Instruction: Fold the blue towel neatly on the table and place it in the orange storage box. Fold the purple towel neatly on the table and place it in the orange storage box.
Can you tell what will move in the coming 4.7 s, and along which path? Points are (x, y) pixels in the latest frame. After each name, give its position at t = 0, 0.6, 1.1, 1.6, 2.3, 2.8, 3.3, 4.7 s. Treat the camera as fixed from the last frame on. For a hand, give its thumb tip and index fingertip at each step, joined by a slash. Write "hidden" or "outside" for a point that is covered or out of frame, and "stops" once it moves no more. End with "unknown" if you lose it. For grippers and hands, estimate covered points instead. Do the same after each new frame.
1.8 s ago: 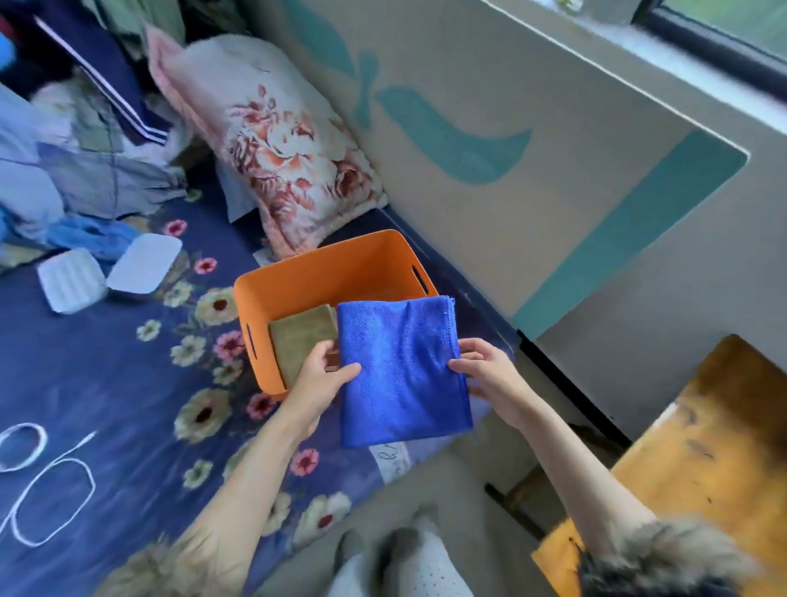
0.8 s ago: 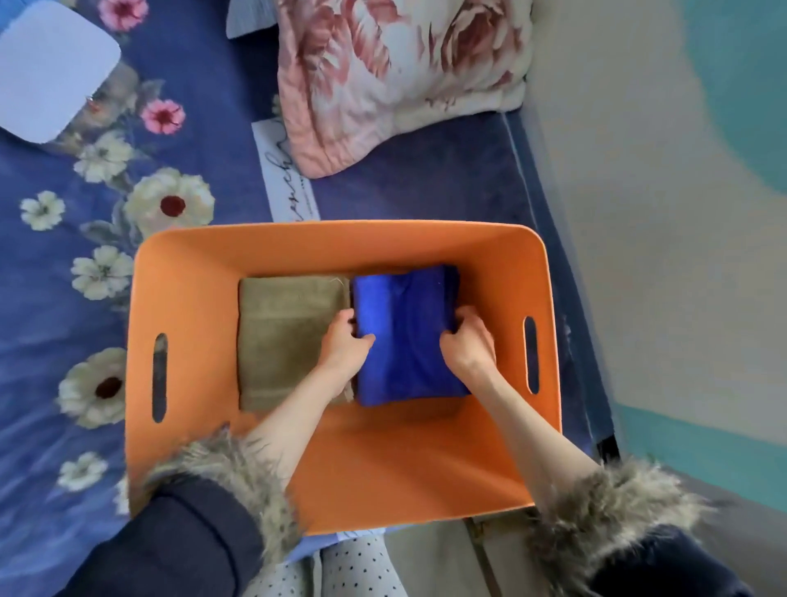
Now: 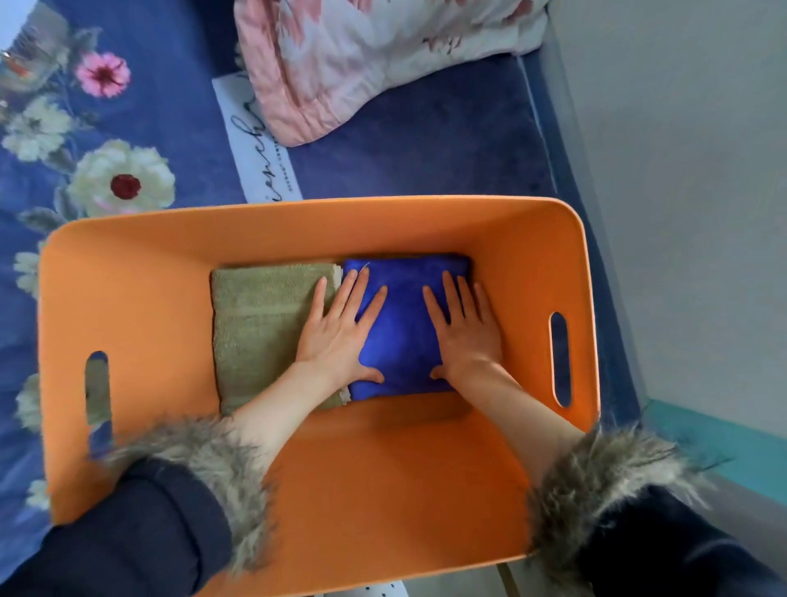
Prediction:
blue towel: (405, 326) (417, 353) (417, 353) (417, 353) hidden hidden hidden hidden
left hand: (388, 373)/(378, 278) (348, 366)/(346, 299) outside unknown
right hand: (429, 368)/(429, 280) (410, 377)/(429, 313) outside unknown

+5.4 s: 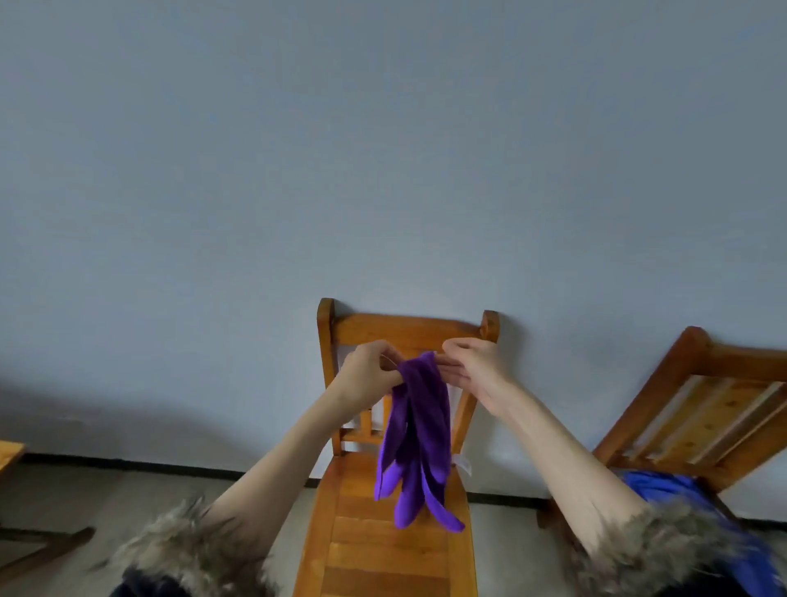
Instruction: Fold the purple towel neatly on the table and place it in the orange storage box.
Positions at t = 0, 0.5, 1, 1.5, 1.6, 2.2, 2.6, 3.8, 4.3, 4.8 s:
purple towel: (418, 437) (362, 448) (303, 393) (154, 476) (114, 511) outside outside outside outside outside
left hand: (408, 370)/(406, 363) (393, 335)/(403, 343) (245, 289)/(257, 295) (43, 354)/(52, 365) outside unknown
right hand: (441, 346)/(437, 344) (400, 359)/(401, 351) (303, 317)/(294, 324) (167, 379)/(167, 403) (129, 408)/(136, 424) outside outside outside outside outside

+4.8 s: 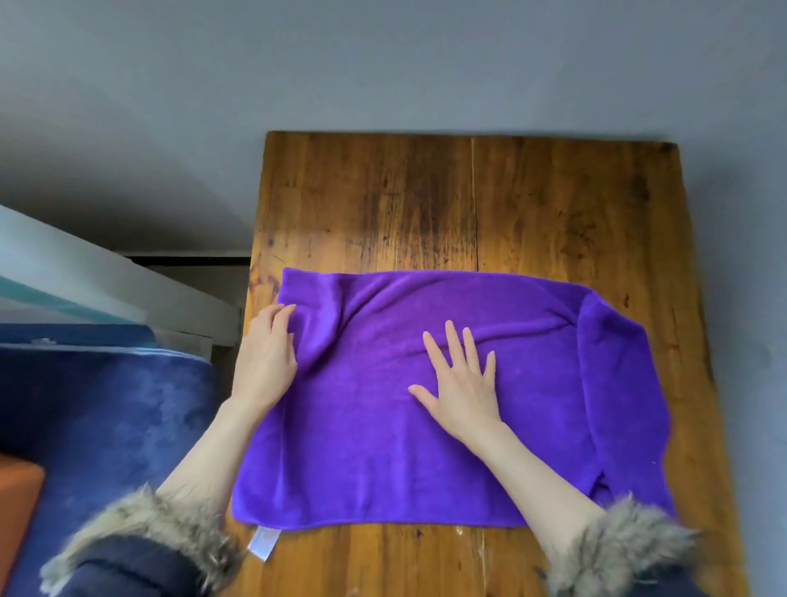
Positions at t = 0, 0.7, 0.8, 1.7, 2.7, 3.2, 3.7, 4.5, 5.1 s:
purple towel: (437, 400) (429, 394) (429, 394) (432, 392) (439, 392) (464, 397) (481, 396) (492, 405) (545, 407)
left hand: (287, 340)/(288, 311) (268, 330)/(262, 331) (271, 327)/(268, 330) (308, 385)/(303, 348) (484, 427)/(478, 390) (549, 408)/(545, 370) (550, 407)/(546, 368) (613, 377)/(601, 350) (666, 293)/(654, 310)
right hand: (412, 383)/(429, 329) (403, 393)/(426, 332) (402, 392)/(425, 332) (401, 429)/(428, 368) (636, 414)/(658, 410) (695, 371)/(701, 373) (726, 349)/(725, 369) (674, 443)/(687, 421) (699, 484)/(702, 483)

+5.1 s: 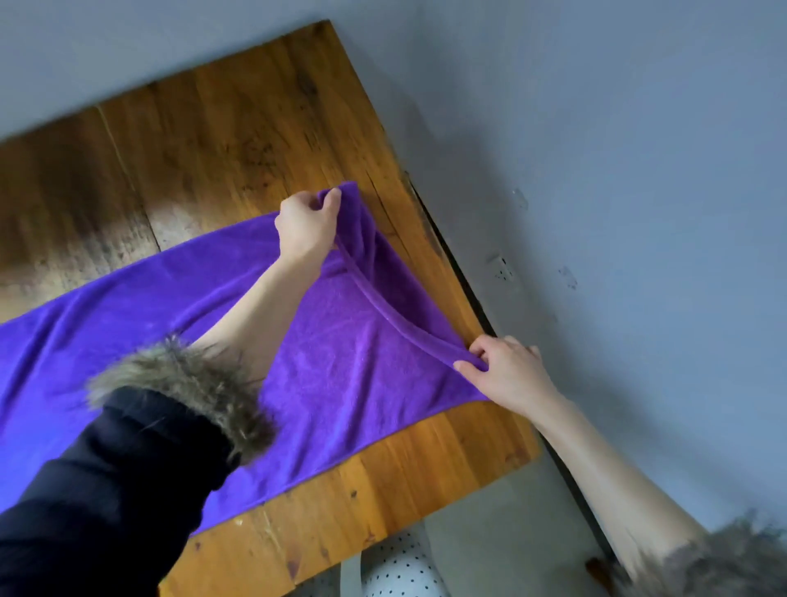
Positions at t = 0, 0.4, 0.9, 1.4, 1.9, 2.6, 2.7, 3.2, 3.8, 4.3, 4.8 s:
purple towel: (252, 363) (323, 325) (206, 392) outside (109, 435) (161, 368) (154, 371) (163, 376) (128, 405) (161, 385) (111, 393)
left hand: (331, 188)/(334, 211) (343, 98)/(355, 102) (185, 115)/(182, 128) outside outside (60, 506)/(85, 459) (33, 506)/(55, 468) (45, 471)/(32, 487) outside (48, 477)/(29, 495) outside
right hand: (452, 357)/(467, 353) (536, 291)/(542, 307) (432, 322)/(446, 330) (43, 593)/outside (89, 548)/(127, 491) (249, 408)/(250, 358) (254, 424)/(273, 382) (271, 453)/(277, 464) (233, 525)/(236, 534) (243, 499)/(237, 515) (292, 480)/(279, 492)

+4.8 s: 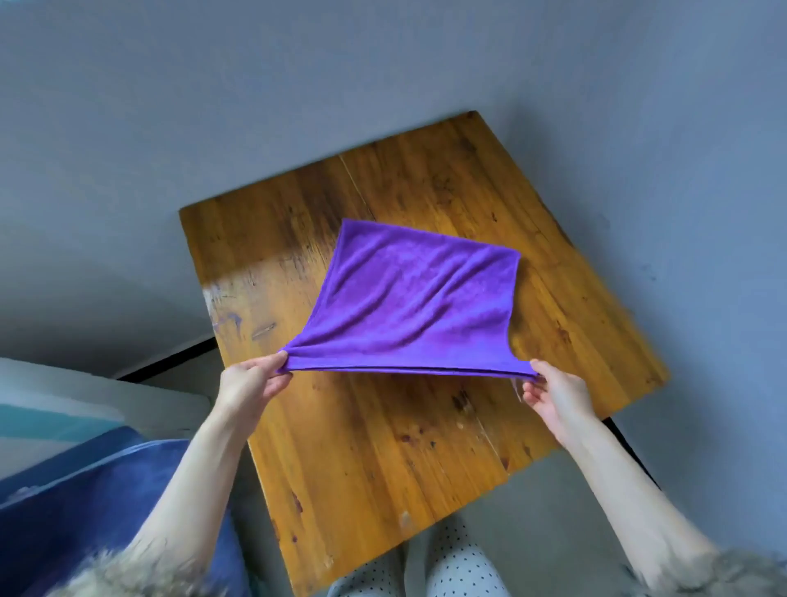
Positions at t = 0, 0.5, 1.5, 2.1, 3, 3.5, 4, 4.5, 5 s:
purple towel: (418, 302) (410, 255) (352, 157) (334, 229) (338, 221) (322, 217) (350, 285) (395, 381) (389, 362)
left hand: (285, 355)/(286, 361) (193, 175)/(199, 179) (1, 46)/(44, 65) outside outside (22, 110)/(53, 119) (200, 345)/(214, 345) (270, 412)/(284, 415) (272, 342)/(280, 343)
right hand: (528, 366)/(526, 369) (607, 165)/(615, 169) outside/(581, 13) outside outside (476, 45)/(482, 65) (492, 247)/(491, 260) (498, 327)/(508, 340) (459, 281)/(462, 290)

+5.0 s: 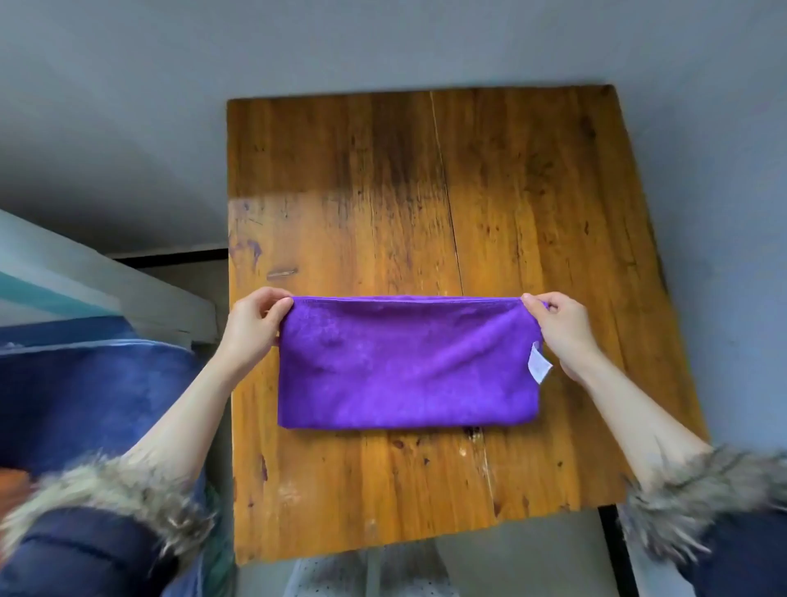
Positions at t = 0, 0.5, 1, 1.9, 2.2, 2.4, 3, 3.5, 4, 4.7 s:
purple towel: (409, 362) (405, 359) (404, 359) (410, 359) (395, 347) (394, 348) (441, 353) (459, 355) (465, 356) (457, 354)
left hand: (287, 295)/(296, 299) (288, 293)/(276, 286) (363, 357)/(360, 322) (293, 359)/(284, 367) (277, 324)/(273, 327) (289, 325)/(281, 323) (417, 334)/(412, 323) (503, 361)/(497, 348) (463, 371)/(457, 338) (434, 404)/(429, 366)
right hand: (522, 296)/(521, 307) (519, 289)/(525, 289) (437, 363)/(442, 326) (355, 385)/(365, 341) (340, 366)/(359, 322) (338, 364)/(359, 319) (495, 372)/(502, 341) (536, 398)/(520, 378) (519, 363)/(525, 342) (467, 415)/(466, 371)

